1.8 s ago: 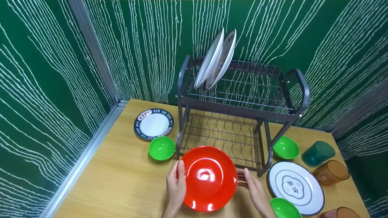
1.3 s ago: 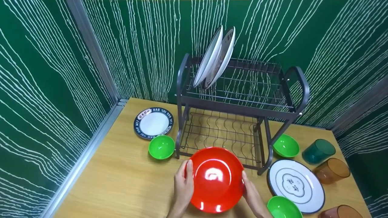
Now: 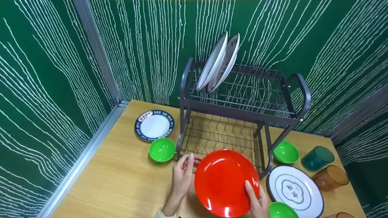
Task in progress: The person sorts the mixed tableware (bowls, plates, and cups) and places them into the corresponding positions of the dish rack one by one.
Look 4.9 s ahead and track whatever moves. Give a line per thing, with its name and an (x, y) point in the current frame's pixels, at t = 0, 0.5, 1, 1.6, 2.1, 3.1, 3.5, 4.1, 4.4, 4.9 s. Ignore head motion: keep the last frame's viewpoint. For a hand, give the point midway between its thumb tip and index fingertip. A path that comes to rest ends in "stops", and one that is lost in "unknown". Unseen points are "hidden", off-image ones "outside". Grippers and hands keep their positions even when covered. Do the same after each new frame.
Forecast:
red plate: (227, 183) (237, 181) (249, 180) (263, 167) (273, 148) (277, 104) (274, 90) (262, 75) (256, 71) (244, 64)
left hand: (203, 156) (193, 145) (187, 134) (190, 131) stops
right hand: (256, 178) (267, 179) (280, 177) (297, 164) (311, 146) (316, 101) (311, 85) (297, 63) (290, 54) (267, 43)

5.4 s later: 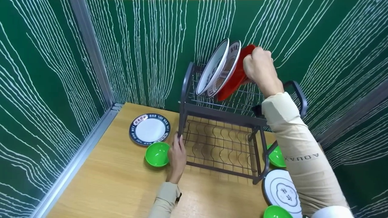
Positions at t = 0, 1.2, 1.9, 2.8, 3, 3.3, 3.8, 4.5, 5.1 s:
right hand: (253, 56) (255, 45) (253, 46) (259, 60) (262, 68) (267, 79) (287, 100) (316, 132) (330, 152)

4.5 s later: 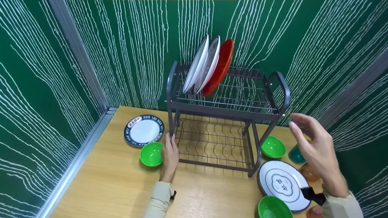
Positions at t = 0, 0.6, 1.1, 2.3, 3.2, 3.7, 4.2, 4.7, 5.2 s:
left hand: (181, 134) (181, 134) (180, 134) (181, 135) (179, 137) (175, 140) (169, 145) (167, 148) (169, 151)
right hand: (299, 120) (316, 138) (325, 153) (321, 176) unknown

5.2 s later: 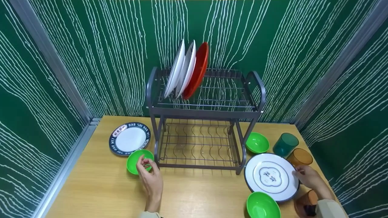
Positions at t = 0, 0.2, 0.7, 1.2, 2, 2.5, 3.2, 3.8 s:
white plate with thin blue rim and flower emblem: (271, 177) (272, 177) (279, 171) (287, 171) (261, 182) (247, 182) (237, 180) (233, 180)
left hand: (156, 157) (158, 158) (170, 160) (190, 164) (222, 174) (229, 173) (218, 167) (213, 167)
right hand: (301, 170) (303, 167) (312, 163) (323, 162) (295, 171) (279, 171) (271, 169) (272, 166)

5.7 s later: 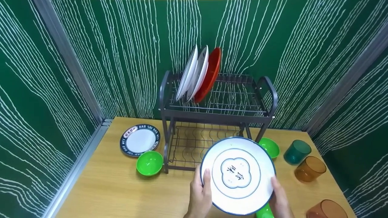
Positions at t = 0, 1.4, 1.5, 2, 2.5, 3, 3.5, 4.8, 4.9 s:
white plate with thin blue rim and flower emblem: (238, 175) (256, 158) (257, 157) (260, 148) (263, 133) (258, 116) (253, 99) (229, 73) (227, 73)
left hand: (216, 164) (181, 150) (179, 149) (174, 144) stops
right hand: (274, 170) (287, 157) (288, 156) (293, 146) (299, 132) (296, 115) (288, 96) (254, 57) (251, 56)

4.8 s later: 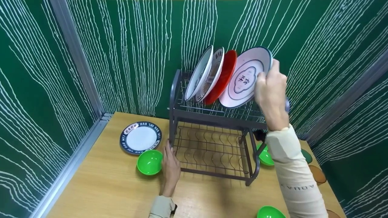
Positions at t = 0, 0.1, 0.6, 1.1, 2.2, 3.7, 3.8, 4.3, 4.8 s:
white plate with thin blue rim and flower emblem: (246, 78) (243, 77) (230, 83) (230, 84) (230, 82) (234, 79) stops
right hand: (272, 63) (269, 62) (249, 62) (248, 63) (247, 66) (258, 84) (259, 87) (264, 101) (266, 122)

